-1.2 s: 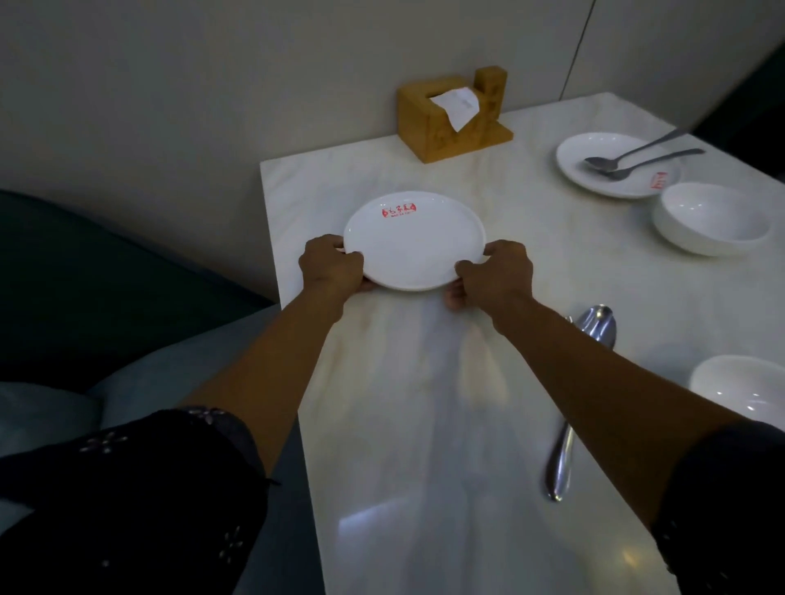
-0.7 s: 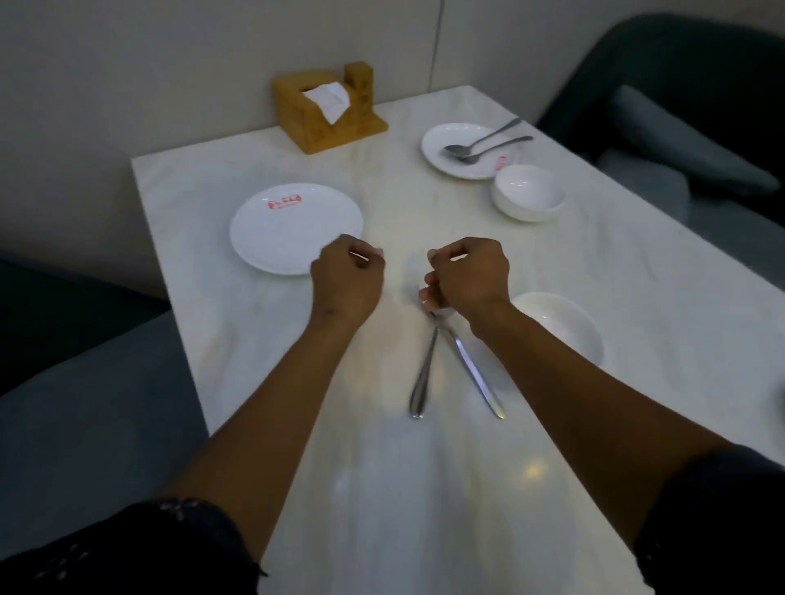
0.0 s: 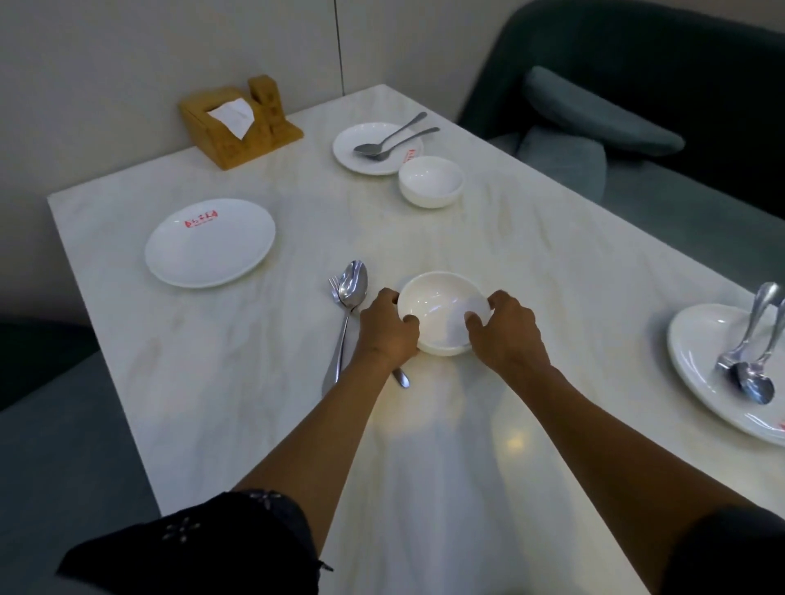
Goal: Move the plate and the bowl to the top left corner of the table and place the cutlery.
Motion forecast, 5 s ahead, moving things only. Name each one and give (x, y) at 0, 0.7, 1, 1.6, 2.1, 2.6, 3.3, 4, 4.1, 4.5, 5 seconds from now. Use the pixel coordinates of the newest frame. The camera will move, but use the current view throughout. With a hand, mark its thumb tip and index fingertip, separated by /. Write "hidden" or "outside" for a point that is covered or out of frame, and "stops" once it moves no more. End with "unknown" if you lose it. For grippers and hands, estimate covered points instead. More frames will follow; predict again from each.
white bowl: (443, 313) (288, 311) (241, 313) (230, 315) stops
metal spoon: (361, 312) (361, 312) (361, 312) (361, 312) (359, 326) (296, 291) (138, 262) (133, 259) (136, 260) (127, 242) (127, 242)
metal fork: (343, 329) (343, 329) (343, 329) (343, 329) (342, 309) (325, 310) (219, 251) (214, 264) (215, 265) (201, 257) (197, 254)
left hand: (409, 317)/(405, 302) (249, 330)/(243, 312) (201, 330)/(195, 312) (283, 320)/(276, 329) (353, 331)/(351, 321) (303, 297)/(315, 297) (144, 272)/(165, 270) (143, 268)/(150, 260) (148, 267)/(147, 255) (192, 250)/(189, 252) (183, 273)/(189, 260)
right hand: (473, 310)/(488, 305) (332, 302)/(334, 293) (283, 299)/(290, 295) (340, 286)/(360, 285) (366, 332)/(372, 338) (314, 299)/(318, 309) (219, 251)/(219, 254) (195, 266)/(212, 256) (199, 266)/(215, 258) (199, 256)/(206, 250) (199, 259)/(215, 254)

